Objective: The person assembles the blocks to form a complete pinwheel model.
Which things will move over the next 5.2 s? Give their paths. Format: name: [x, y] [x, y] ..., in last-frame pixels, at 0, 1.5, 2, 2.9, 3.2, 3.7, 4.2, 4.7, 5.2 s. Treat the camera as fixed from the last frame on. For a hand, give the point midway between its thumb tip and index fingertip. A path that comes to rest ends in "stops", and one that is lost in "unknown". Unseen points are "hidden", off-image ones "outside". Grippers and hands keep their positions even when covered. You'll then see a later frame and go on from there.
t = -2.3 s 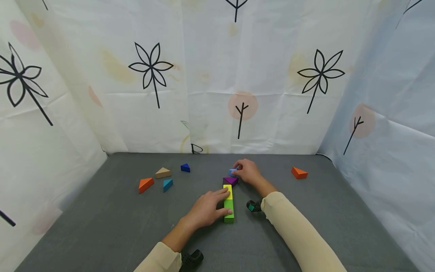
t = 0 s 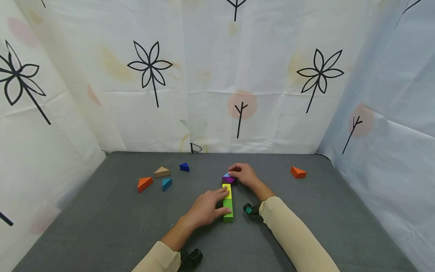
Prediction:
orange triangular block: [298, 172] [298, 172] [298, 172] [298, 172] [296, 170] [296, 169] [293, 166] [279, 162] [261, 161]
right hand: [228, 173] [238, 169] [258, 166] [289, 166] [293, 170] [295, 172] [290, 169] [276, 164] [259, 162]

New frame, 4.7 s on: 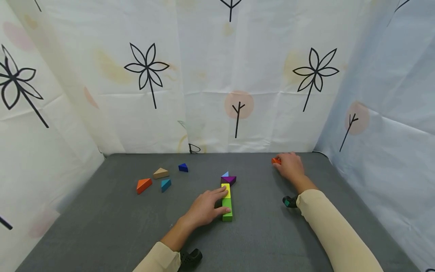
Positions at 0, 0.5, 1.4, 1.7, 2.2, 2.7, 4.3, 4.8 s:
orange triangular block: [277, 161] [258, 160] [238, 164] [234, 165] [230, 166] [229, 168] [224, 168] [223, 169]
right hand: [275, 163] [257, 161] [237, 163] [233, 164] [229, 165] [228, 165] [227, 169] [226, 170]

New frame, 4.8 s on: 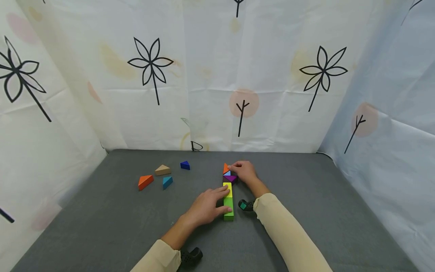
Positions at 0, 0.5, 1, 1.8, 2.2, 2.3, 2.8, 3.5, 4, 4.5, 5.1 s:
left hand: [230, 201] [231, 201] [230, 201] [230, 201] [230, 201] [230, 201] [230, 201] [230, 202] [229, 198] [221, 190] [210, 175]
right hand: [228, 169] [228, 169] [228, 170] [228, 170] [229, 169] [230, 168] [239, 169] [240, 185] [232, 192] [227, 196] [227, 198]

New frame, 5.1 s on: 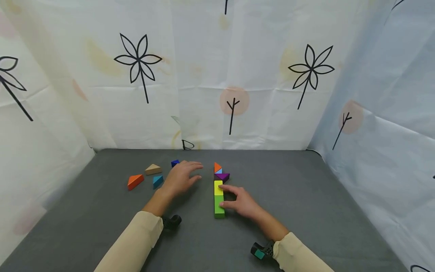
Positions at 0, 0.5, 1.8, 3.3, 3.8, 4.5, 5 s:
dark blue triangular block: [175, 162] hidden [178, 163] [199, 166] [205, 168] stops
left hand: [201, 174] [194, 171] [178, 163] [199, 167] [206, 169] stops

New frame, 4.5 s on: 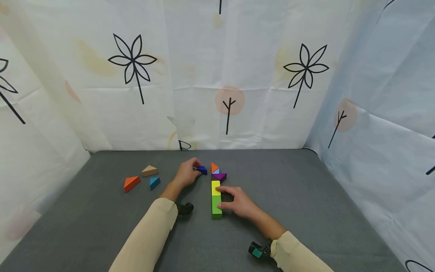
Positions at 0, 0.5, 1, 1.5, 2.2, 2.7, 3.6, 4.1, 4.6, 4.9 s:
left hand: [199, 170] [200, 169] [202, 169] [204, 169] [204, 169] [204, 170] [193, 165] [173, 157] [156, 159] [151, 164]

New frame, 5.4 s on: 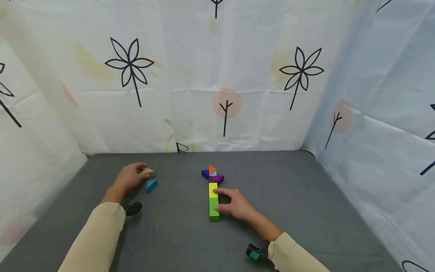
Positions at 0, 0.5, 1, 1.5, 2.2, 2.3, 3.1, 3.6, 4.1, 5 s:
natural wood triangular block: [148, 172] [147, 169] [152, 163] [163, 160] [182, 168] [184, 169] [196, 177] [200, 177] stops
left hand: [145, 172] [146, 170] [151, 164] [162, 161] [181, 169] [182, 170] [196, 178] [199, 178] stops

